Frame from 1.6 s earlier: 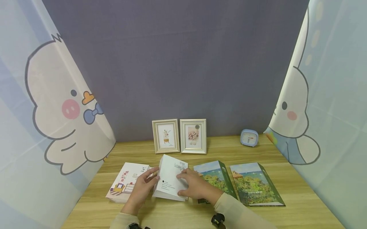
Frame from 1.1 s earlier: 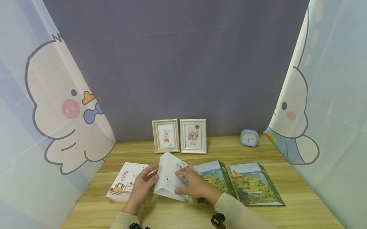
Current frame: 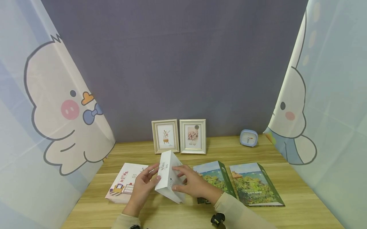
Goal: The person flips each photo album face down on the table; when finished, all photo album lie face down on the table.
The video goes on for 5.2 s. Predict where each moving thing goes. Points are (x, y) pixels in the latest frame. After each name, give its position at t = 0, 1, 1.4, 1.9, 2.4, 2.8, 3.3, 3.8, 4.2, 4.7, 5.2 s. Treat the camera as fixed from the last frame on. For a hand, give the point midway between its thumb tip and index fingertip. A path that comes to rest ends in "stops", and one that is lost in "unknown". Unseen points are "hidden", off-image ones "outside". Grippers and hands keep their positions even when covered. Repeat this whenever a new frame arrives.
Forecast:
left hand: (157, 174) (156, 175) (157, 175) (161, 176) (166, 181) (168, 183) (168, 185) (169, 185) (169, 186) (169, 188) (170, 189)
right hand: (170, 181) (171, 175) (172, 174) (173, 173) (178, 174) (179, 174) (181, 176) (183, 177) (183, 180) (184, 182) (185, 183)

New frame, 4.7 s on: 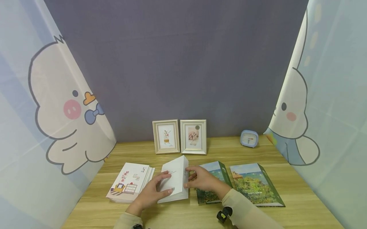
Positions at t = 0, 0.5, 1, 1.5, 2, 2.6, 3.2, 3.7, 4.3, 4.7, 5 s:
illustrated photo album with pink spine: (131, 182) (131, 182) (131, 182) (131, 182) (131, 182) (131, 182) (132, 182) (136, 183) (139, 183) stops
left hand: (170, 187) (170, 189) (171, 190) (170, 189) (154, 178) (121, 175) (115, 180) (119, 182) (122, 184) (122, 180) (122, 178)
right hand: (184, 181) (186, 183) (187, 185) (187, 184) (183, 174) (165, 179) (151, 190) (145, 196) stops

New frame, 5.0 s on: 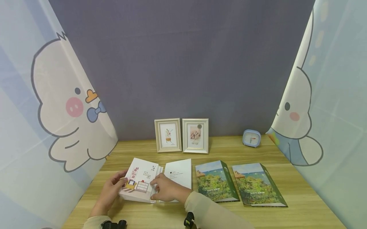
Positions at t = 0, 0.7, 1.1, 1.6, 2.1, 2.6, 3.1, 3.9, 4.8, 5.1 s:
illustrated photo album with pink spine: (141, 180) (142, 179) (142, 178) (144, 177) (145, 176) (145, 175) (145, 175) (147, 175) (147, 178) (147, 179)
left hand: (123, 177) (125, 175) (126, 174) (130, 173) (130, 171) (133, 173) (135, 173) (139, 175) (140, 183) (140, 183)
right hand: (147, 196) (147, 194) (145, 193) (142, 188) (140, 183) (142, 178) (143, 177) (149, 173) (151, 176) (151, 178)

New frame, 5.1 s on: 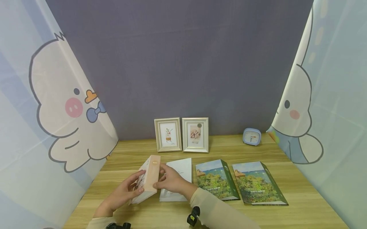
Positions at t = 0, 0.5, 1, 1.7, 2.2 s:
right hand: (151, 178) (153, 185) (155, 190) stops

